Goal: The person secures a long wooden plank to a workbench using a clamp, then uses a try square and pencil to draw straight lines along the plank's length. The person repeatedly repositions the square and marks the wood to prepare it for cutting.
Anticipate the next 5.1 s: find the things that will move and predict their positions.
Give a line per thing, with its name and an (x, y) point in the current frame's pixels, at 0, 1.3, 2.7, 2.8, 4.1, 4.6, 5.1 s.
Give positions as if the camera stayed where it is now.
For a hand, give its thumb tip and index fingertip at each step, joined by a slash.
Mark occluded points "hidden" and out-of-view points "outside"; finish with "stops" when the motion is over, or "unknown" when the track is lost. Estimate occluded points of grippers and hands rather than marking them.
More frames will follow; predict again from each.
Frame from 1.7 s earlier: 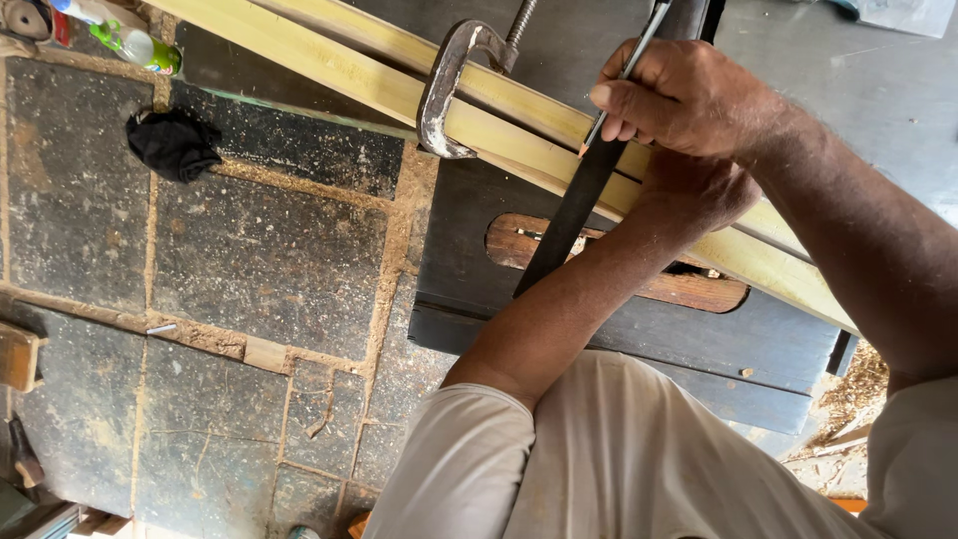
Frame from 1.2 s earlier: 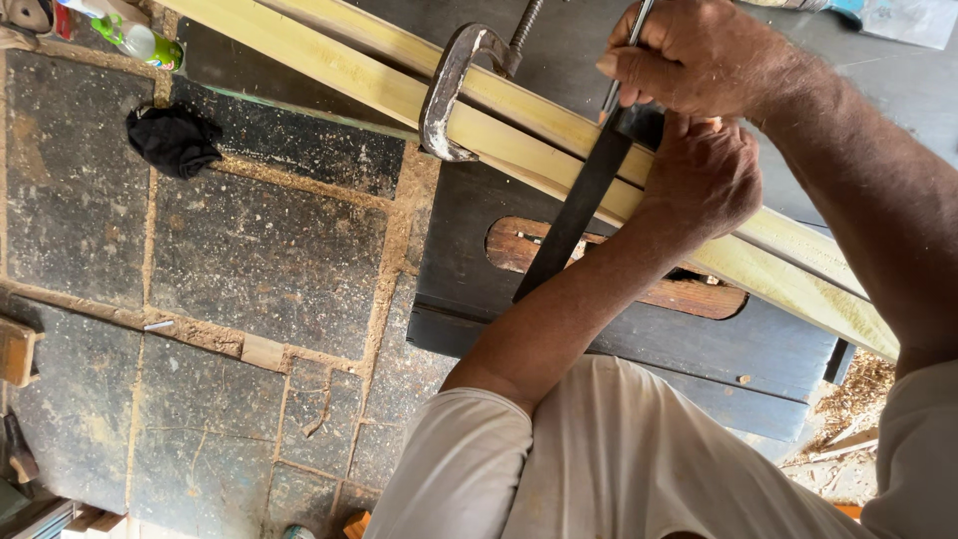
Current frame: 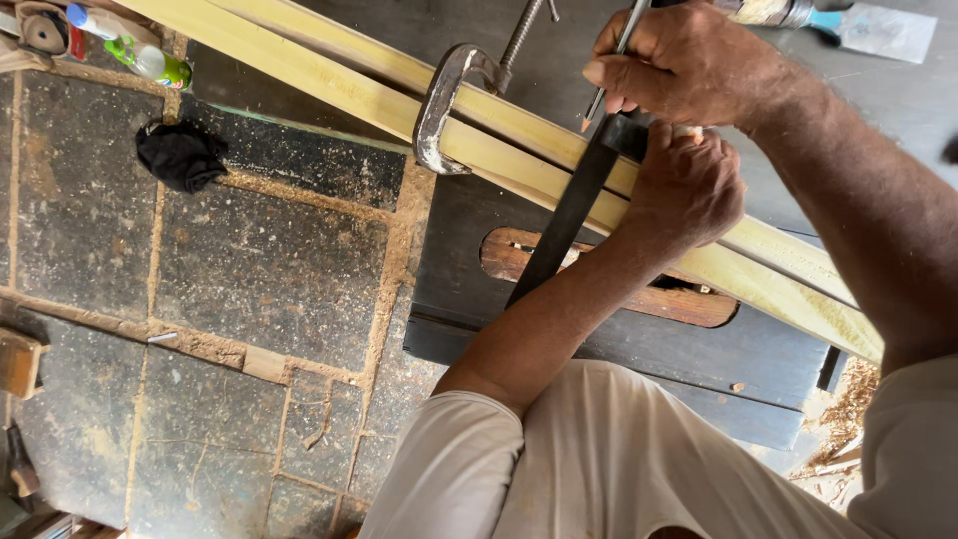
pencil: (617, 57) (666, 41) (558, 91) (554, 94) (837, 51) hidden hidden
black try square: (573, 207) (558, 186) (556, 197) (556, 197) (569, 182) (724, 326) (417, 334)
left hand: (735, 176)/(711, 170) (710, 154)/(677, 170) (708, 157)/(694, 154) (707, 159)/(698, 148) (757, 166)/(704, 191) outside/(955, 479) outside
right hand: (603, 67)/(608, 70) (682, 16)/(673, 55) (542, 108)/(544, 112) (538, 113)/(541, 121) (762, 32)/(743, 49) (812, 340)/(776, 310) (400, 422)/(404, 391)

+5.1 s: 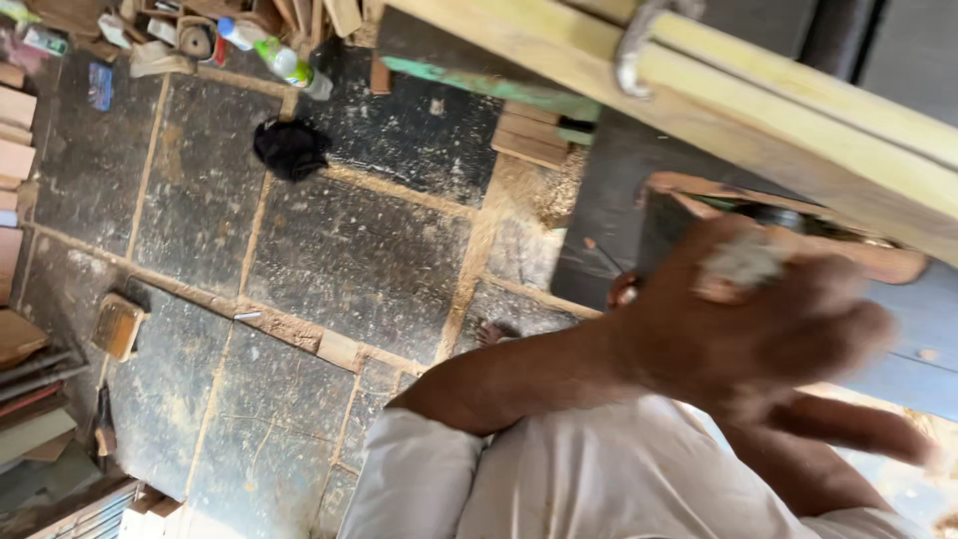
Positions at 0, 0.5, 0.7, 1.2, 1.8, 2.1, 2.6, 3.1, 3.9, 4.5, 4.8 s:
pencil: hidden hidden hidden (426, 147) (349, 14) (331, 23) (428, 90) (486, 73) (490, 47) (474, 7) (472, 2)
black try square: (610, 247) (386, 255) (378, 178) (377, 78) outside outside outside (456, 3) (462, 11) stops
left hand: (876, 465)/(871, 343) (277, 270)/(252, 215) (285, 181)/(286, 143) (323, 79)/(309, 53) outside outside outside outside outside stops
right hand: (587, 332)/(579, 311) (384, 305)/(388, 291) (424, 245)/(442, 243) (401, 127)/(414, 111) (319, 8)/outside (301, 16)/(319, 9) (406, 79)/(430, 71) (494, 59)/(500, 62) (493, 36)/(500, 33) outside outside

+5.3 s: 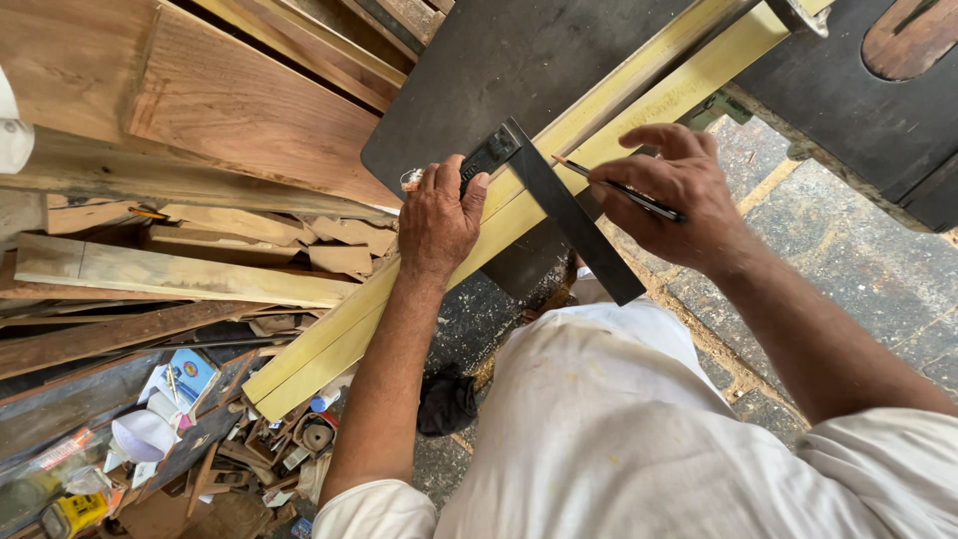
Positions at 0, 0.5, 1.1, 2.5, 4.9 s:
pencil: (618, 189) (681, 185) (741, 153) (650, 192) hidden
black try square: (560, 202) (559, 206) (581, 185) (583, 189) hidden
left hand: (485, 175)/(461, 158) (492, 174)/(462, 163) (511, 159)/(478, 130) (508, 157)/(482, 140) outside
right hand: (599, 195)/(596, 180) (666, 165)/(660, 173) (736, 146)/(733, 142) (630, 195)/(618, 179) unknown

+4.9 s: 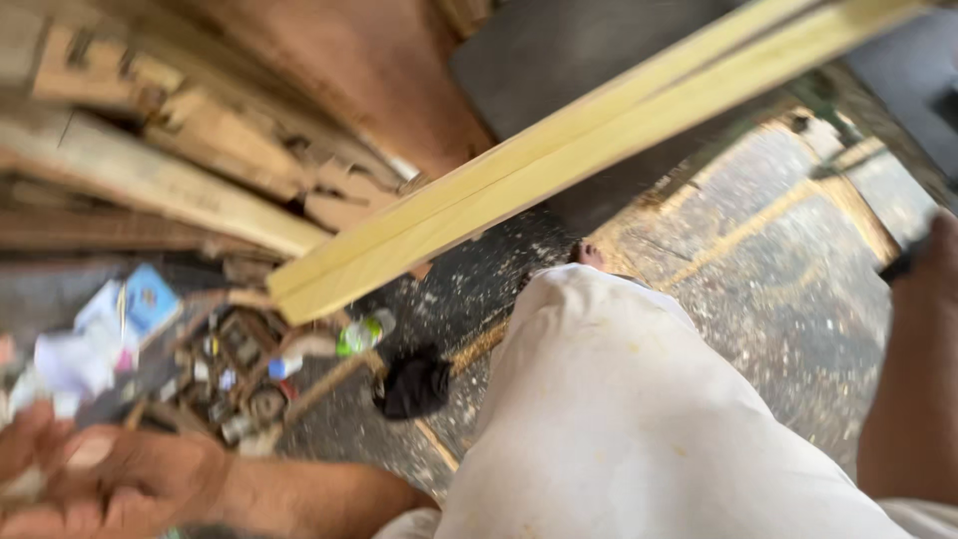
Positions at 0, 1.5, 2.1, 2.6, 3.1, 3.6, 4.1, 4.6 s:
left hand: (97, 431)/(1, 436) outside outside outside outside outside (907, 15)/outside (862, 62)/outside

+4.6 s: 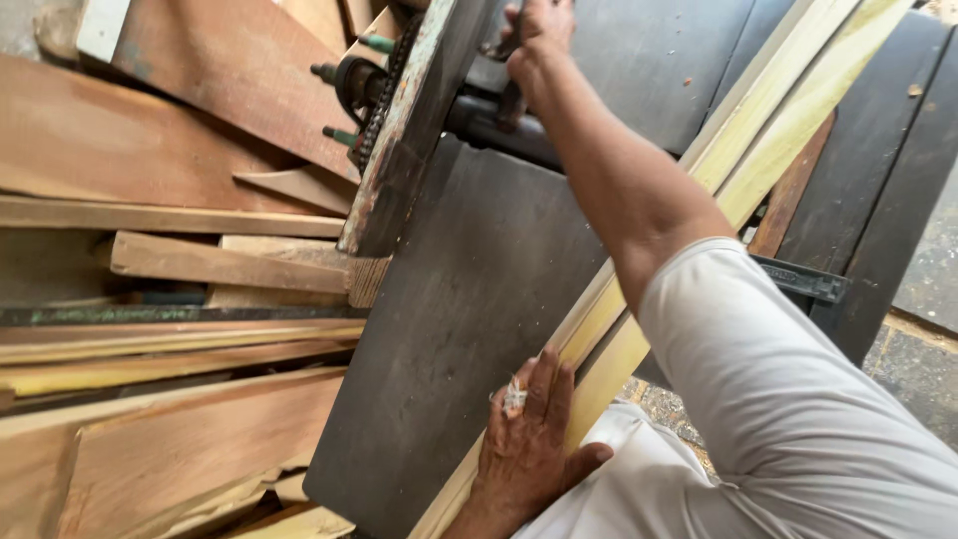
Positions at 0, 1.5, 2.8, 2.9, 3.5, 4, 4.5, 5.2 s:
pencil: hidden (652, 260) (885, 320) (869, 324) (890, 341) (810, 252) (717, 149) (696, 155)
black try square: (823, 296) (823, 296) (823, 296) outside outside outside (846, 290) (766, 304)
long yellow wooden plank: (621, 356) (630, 340) (583, 352) (582, 351) (576, 372) (614, 315) (611, 356) (609, 407)
long yellow plank with gray streak: (591, 314) (541, 287) (486, 283) stops
left hand: (608, 453)/(558, 364) (552, 354)/(482, 308) (513, 501)/(444, 480) (509, 495)/(445, 478) (519, 490)/(454, 495) (540, 462)/(470, 467) (545, 460)/(476, 464) (567, 510)/(499, 458)
right hand: outside (652, 318)/(644, 280) (766, 323)/(861, 299) (757, 333)/(855, 308) (827, 341)/(842, 326) (835, 258)/(862, 253) (736, 230)/(723, 189) (727, 235)/(712, 203)

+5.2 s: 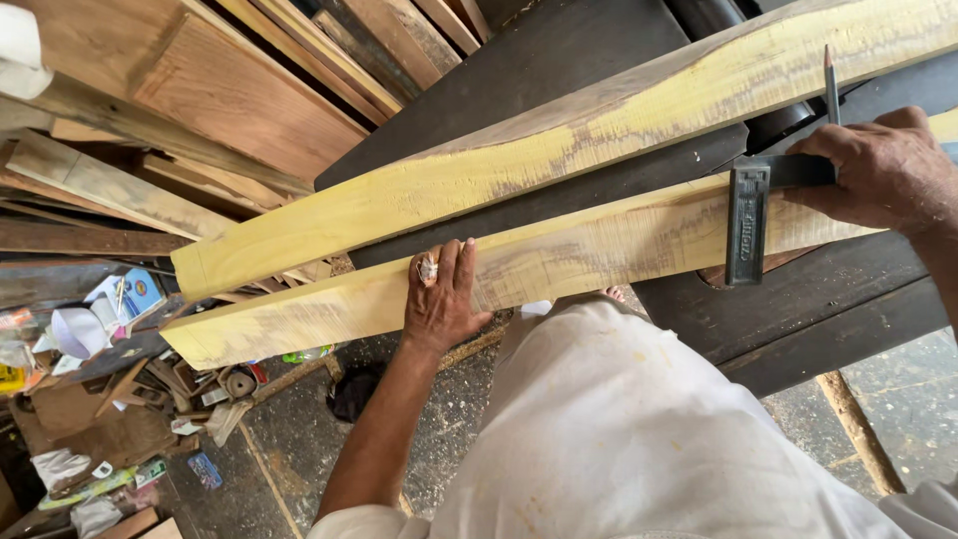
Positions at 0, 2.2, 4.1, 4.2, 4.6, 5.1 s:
pencil: (832, 99) hidden hidden hidden (365, 297) (350, 343)
black try square: (778, 174) hidden hidden (456, 223) (316, 323) (330, 292)
long yellow wooden plank: (576, 252) (252, 278) stops
long yellow plank with gray streak: (546, 147) (433, 263) hidden (446, 288) stops
left hand: (487, 323)/(465, 238) (74, 324)/(117, 339) (199, 303)/(209, 276) (231, 325)/(227, 277) (302, 340)/(291, 290) (316, 273)/(326, 241)

